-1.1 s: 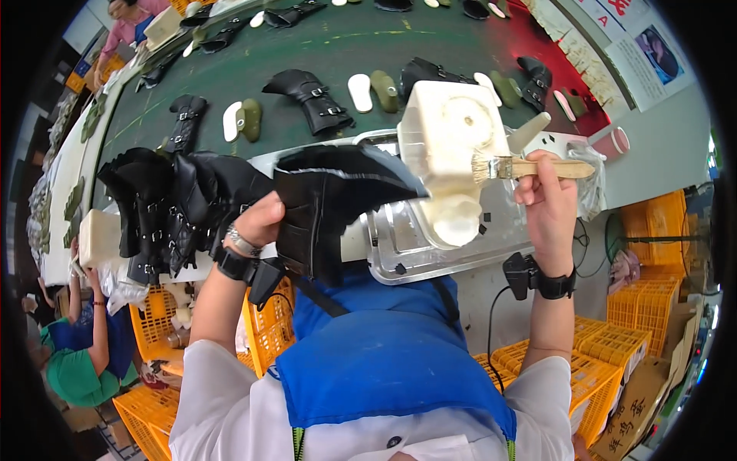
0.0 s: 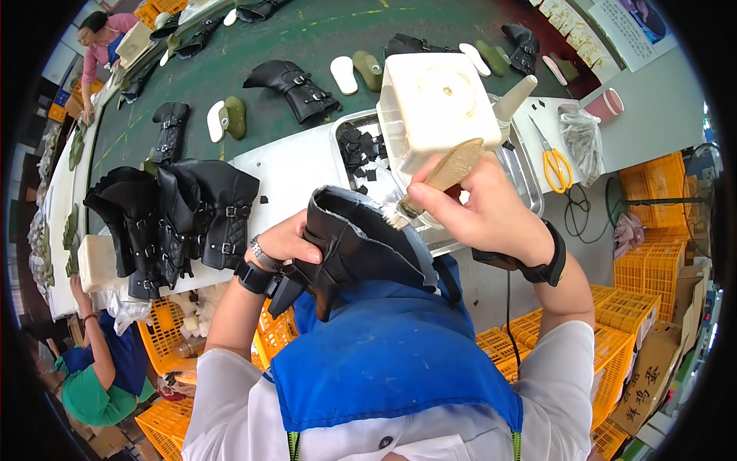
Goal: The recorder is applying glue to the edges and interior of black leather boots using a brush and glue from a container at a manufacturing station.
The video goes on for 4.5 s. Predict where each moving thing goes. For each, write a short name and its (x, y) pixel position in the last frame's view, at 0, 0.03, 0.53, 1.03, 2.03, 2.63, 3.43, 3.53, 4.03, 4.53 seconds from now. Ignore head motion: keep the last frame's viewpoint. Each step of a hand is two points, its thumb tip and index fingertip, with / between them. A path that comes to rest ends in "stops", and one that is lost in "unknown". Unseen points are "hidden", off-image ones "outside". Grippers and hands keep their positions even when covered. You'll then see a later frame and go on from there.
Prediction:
black leather boot upper: (355, 251) (355, 252) (359, 243) (289, 192) (293, 128) (312, 190) (341, 176) (334, 174) (297, 166) (318, 153)
wooden glue brush: (435, 183) (435, 184) (433, 174) (483, 140) (508, 186) (436, 209) (469, 170) (474, 169) (524, 173) (473, 188)
left hand: (320, 265)/(352, 222) (317, 264)/(350, 220) (322, 268)/(350, 225) (243, 200)/(287, 191) (326, 185)/(277, 138) (317, 192)/(298, 168) (337, 213)/(326, 160) unknown
right hand: (413, 194)/(418, 197) (417, 194)/(423, 198) (407, 183)/(408, 182) (471, 139)/(463, 141) (516, 177)/(497, 178) (428, 207)/(415, 205) (452, 163)/(451, 157) (456, 164)/(453, 160) (525, 167)/(516, 162) (473, 195)/(469, 180)

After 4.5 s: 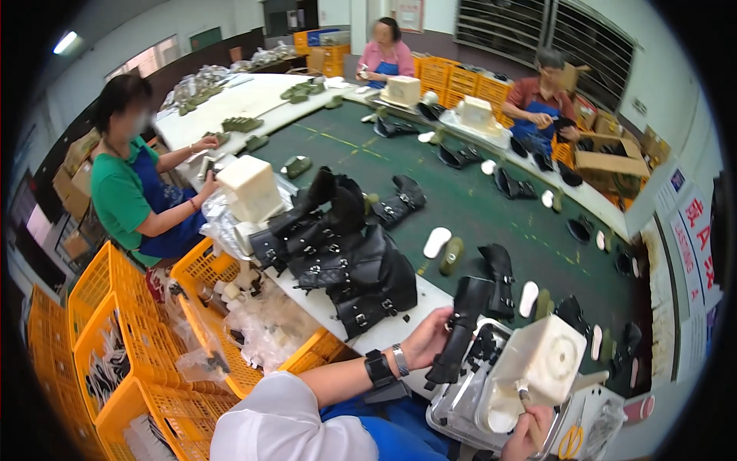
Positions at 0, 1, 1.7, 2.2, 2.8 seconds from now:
black leather boot upper: (463, 323) (512, 319) (367, 178) (308, 123) (338, 167)
wooden glue brush: (530, 411) (495, 388) (491, 394) (481, 403) hidden
left hand: (450, 308)/(476, 319) (492, 355)/(497, 307) (315, 219)/(317, 205) (296, 133)/(295, 132) (286, 133)/(278, 130)
right hand: (526, 415)/(531, 406) (483, 376)/(477, 376) (478, 381)/(478, 365) (468, 389)/(466, 377) (460, 376)/(457, 366)

